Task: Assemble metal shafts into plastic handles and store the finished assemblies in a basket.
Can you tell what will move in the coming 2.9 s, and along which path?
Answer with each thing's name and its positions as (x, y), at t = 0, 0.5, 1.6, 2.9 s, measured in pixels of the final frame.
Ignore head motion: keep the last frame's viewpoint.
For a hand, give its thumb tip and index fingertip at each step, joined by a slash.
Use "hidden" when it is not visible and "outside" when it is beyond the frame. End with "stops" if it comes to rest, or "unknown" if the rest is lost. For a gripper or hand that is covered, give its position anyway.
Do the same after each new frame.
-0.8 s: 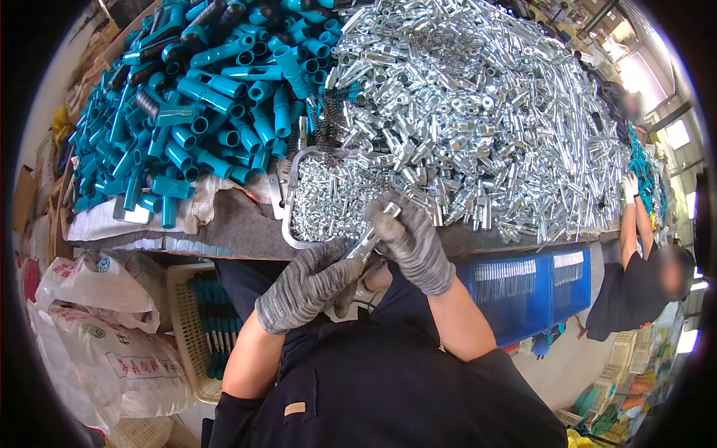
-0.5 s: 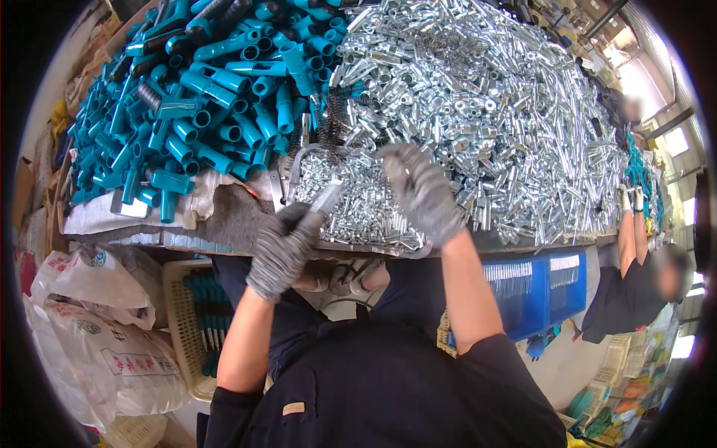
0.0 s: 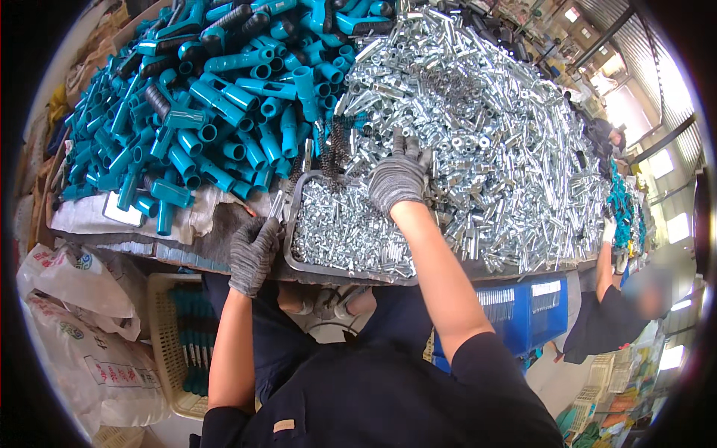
silver metal shaft: (274, 209) (280, 210) (278, 210) (239, 202)
left hand: (274, 221)/(278, 231) (275, 223)/(282, 234) (275, 225)/(280, 231) (234, 202)/(239, 211)
right hand: (376, 173)/(378, 153) (382, 133)/(393, 135) (389, 122)/(391, 112) (468, 316)/(467, 318)

